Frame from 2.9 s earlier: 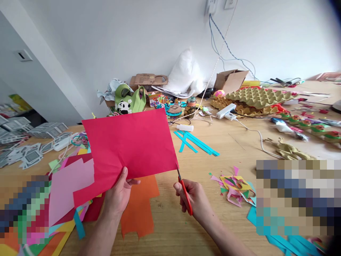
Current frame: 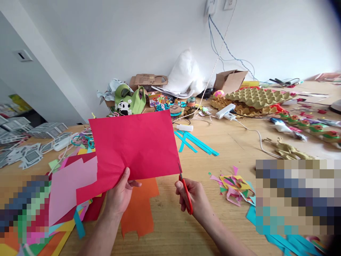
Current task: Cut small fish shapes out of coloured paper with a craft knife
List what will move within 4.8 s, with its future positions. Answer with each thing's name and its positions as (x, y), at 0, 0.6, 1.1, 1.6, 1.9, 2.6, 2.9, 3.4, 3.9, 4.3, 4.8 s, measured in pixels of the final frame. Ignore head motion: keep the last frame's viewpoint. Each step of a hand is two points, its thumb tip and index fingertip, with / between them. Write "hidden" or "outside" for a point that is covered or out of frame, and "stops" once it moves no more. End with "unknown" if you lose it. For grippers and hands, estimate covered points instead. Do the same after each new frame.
large red paper sheet: (135, 148) (137, 148) (136, 149) (136, 149) (136, 149) (129, 147) (124, 146) (132, 148) (134, 148) (136, 149) (139, 150)
red-handled scissors: (184, 187) (185, 187) (185, 188) (186, 188) (185, 188) (183, 192) (187, 194) (184, 191) (185, 190) (185, 188) (186, 187)

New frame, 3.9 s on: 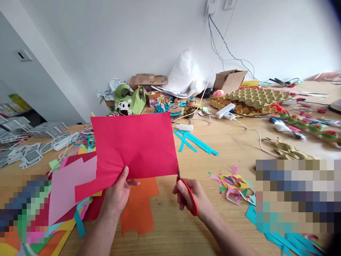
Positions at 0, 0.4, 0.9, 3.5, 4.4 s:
large red paper sheet: (134, 148) (136, 148) (139, 150) (142, 150) (143, 151)
red-handled scissors: (185, 189) (185, 187) (186, 186) (188, 185) (190, 184)
left hand: (132, 167)/(125, 161) (133, 168)/(126, 162) (134, 168)/(127, 163) (138, 170)/(132, 164) (139, 172)/(132, 168)

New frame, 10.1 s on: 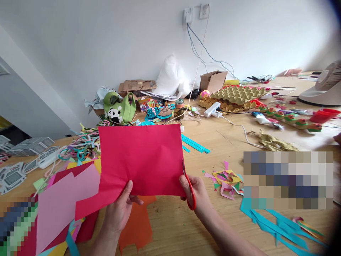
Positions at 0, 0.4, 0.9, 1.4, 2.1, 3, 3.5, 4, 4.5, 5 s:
red-handled scissors: (188, 182) (188, 182) (189, 182) (190, 182) (191, 181) (191, 180) (191, 180) (192, 179) stops
right hand: (178, 175)/(181, 191) (178, 174)/(182, 191) (179, 174)/(182, 190) (179, 175)/(184, 189) (178, 174)/(186, 187) (178, 174)/(185, 188) (179, 174)/(183, 189) (181, 172)/(183, 187) (183, 170)/(184, 185) (184, 169)/(185, 185)

